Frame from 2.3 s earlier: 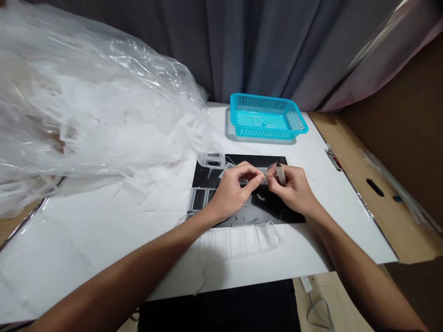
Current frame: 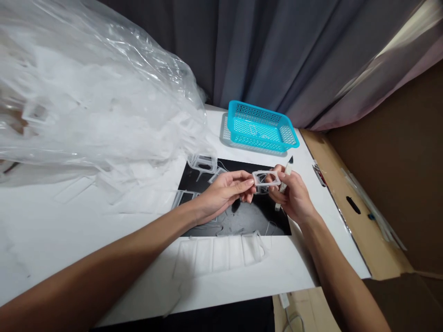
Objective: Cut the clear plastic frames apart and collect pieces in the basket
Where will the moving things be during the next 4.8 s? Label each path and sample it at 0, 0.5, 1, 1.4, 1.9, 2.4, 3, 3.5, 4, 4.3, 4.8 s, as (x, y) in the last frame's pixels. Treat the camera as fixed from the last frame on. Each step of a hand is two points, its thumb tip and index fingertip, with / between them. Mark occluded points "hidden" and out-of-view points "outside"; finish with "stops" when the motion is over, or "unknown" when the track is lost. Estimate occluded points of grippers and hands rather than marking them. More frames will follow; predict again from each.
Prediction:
white-handled craft knife: (284, 181) (273, 189) (271, 189) (268, 190) (271, 186) (281, 184) (277, 182) (281, 184) (287, 183) (281, 184) (283, 187)
clear rectangular plastic frame: (266, 178) (258, 183) (257, 184) (255, 184) (256, 185) (247, 179) (240, 182) (247, 181) (253, 182) (253, 186) (254, 209)
left hand: (258, 181)/(255, 186) (262, 186)/(257, 187) (262, 188)/(258, 190) (259, 186)/(253, 193) (260, 185)/(254, 192) (251, 176)/(245, 182) (240, 173)/(238, 180) (243, 172)/(243, 182) (251, 173)/(244, 183) (254, 175)/(251, 182) (257, 200)/(262, 190)
right hand: (275, 171)/(277, 182) (261, 184)/(263, 194) (260, 188)/(263, 196) (257, 191)/(258, 198) (256, 185)/(260, 198) (269, 178)/(269, 189) (261, 177)/(257, 175) (260, 182)/(258, 187) (268, 178)/(266, 189) (265, 185)/(264, 197) (278, 184)/(276, 182)

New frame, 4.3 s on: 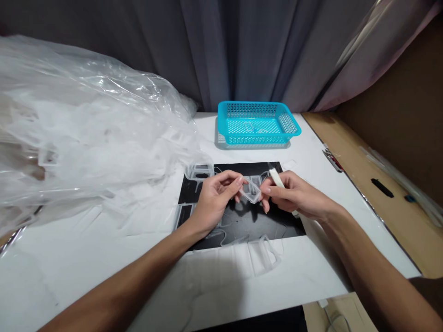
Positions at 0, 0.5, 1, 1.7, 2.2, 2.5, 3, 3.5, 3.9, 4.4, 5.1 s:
white-handled craft knife: (280, 184) (283, 185) (308, 163) (299, 196) (293, 201) (294, 199) (298, 200) (302, 203) (295, 200) (305, 215) (297, 196)
clear rectangular plastic frame: (250, 190) (259, 213) (257, 211) (257, 211) (258, 212) (257, 212) (256, 211) (256, 211) (255, 212) (255, 211) (260, 212)
left hand: (247, 178)/(248, 186) (259, 203)/(264, 191) (284, 271)/(281, 238) (284, 277)/(282, 239) (280, 282)/(278, 241) (279, 281)/(276, 240) (277, 279)/(274, 240) (276, 277)/(274, 239) (274, 279)/(275, 240) (275, 280)/(274, 240) (275, 275)/(273, 239)
right hand: (260, 189)/(264, 200) (276, 183)/(275, 181) (283, 169)/(278, 173) (277, 214)/(275, 210) (274, 217)/(270, 214) (274, 216)/(271, 213) (274, 221)/(269, 216) (272, 223)/(269, 220) (267, 222)/(269, 224) (269, 227)/(274, 232) (270, 223)/(276, 223)

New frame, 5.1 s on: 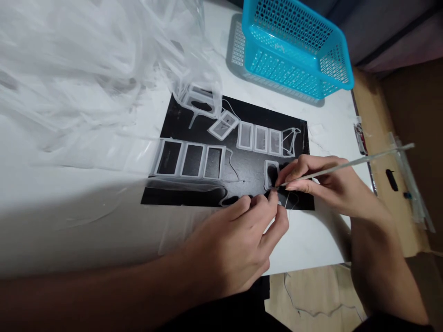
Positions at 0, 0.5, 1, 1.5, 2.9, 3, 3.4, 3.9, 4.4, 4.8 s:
white-handled craft knife: (343, 165) (355, 190) (355, 178) (352, 180) (340, 210) (341, 206) (343, 199) (341, 222) (340, 222) (338, 227)
right hand: (285, 190)/(292, 192) (282, 194)/(293, 198) (282, 194)/(297, 193) (283, 195)/(296, 195) (285, 197)/(285, 204) (285, 195)/(286, 203) (284, 196)/(293, 204) (288, 198)/(284, 207) (294, 196)/(284, 203) (293, 196)/(283, 201)

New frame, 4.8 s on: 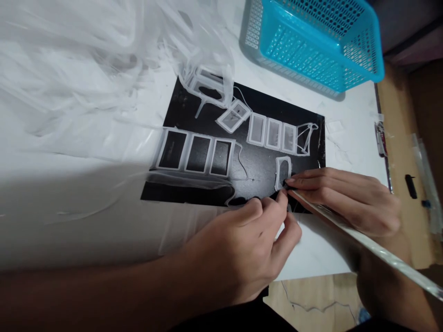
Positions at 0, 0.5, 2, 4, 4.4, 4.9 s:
white-handled craft knife: (364, 241) (366, 249) (370, 165) (399, 136) (381, 141) (371, 145)
clear rectangular plastic frame: (283, 172) (284, 173) (288, 170) (261, 168) stops
left hand: (283, 251)/(285, 213) (283, 252)/(284, 213) (276, 243)/(282, 213) unknown
right hand: (308, 200)/(296, 203) (308, 200)/(293, 204) (324, 127)/(325, 140) (374, 109)/(354, 124) (370, 112)/(349, 131) (355, 107)/(338, 132)

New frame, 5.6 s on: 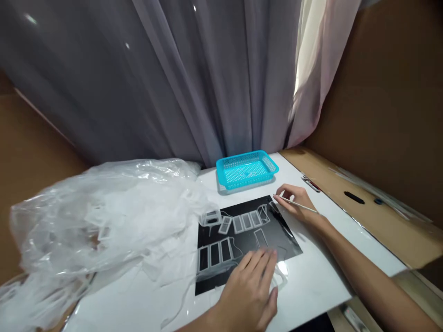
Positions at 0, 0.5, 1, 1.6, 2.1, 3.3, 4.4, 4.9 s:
white-handled craft knife: (296, 204) (289, 214) (288, 211) (279, 213) stops
clear rectangular plastic frame: (261, 240) (261, 240) (264, 239) (260, 228) stops
left hand: (277, 289)/(278, 255) (274, 283)/(275, 256) (260, 247)/(264, 246) (258, 230)/(258, 235) (255, 231)/(254, 234) stops
right hand: (274, 194)/(278, 198) (263, 225)/(271, 226) (267, 227)/(270, 228) (265, 231)/(267, 232) (257, 226)/(257, 226) (255, 222)/(258, 226) stops

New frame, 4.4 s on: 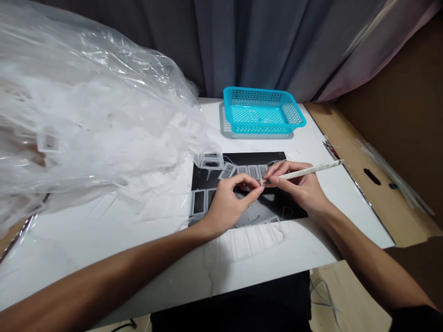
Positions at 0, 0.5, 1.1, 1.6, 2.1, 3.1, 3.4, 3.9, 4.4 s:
white-handled craft knife: (303, 172) (304, 173) (310, 188) (313, 182) (309, 184) (320, 165) (302, 172) (302, 176) (301, 181)
clear rectangular plastic frame: (261, 184) (262, 183) (258, 183) (258, 184) (251, 181) (260, 194) (259, 198) stops
left hand: (263, 187)/(260, 191) (264, 187)/(261, 190) (261, 185)/(260, 189) (261, 184)/(261, 187) (258, 182)/(258, 185) (260, 197)/(262, 200) (261, 200)/(262, 199) stops
right hand: (270, 179)/(273, 183) (270, 179)/(272, 183) (269, 184)/(268, 189) (271, 181)/(272, 186) (276, 172)/(272, 175) (282, 161)/(285, 165) (270, 184)/(281, 183) (278, 196)/(278, 194) (277, 200)/(278, 197)

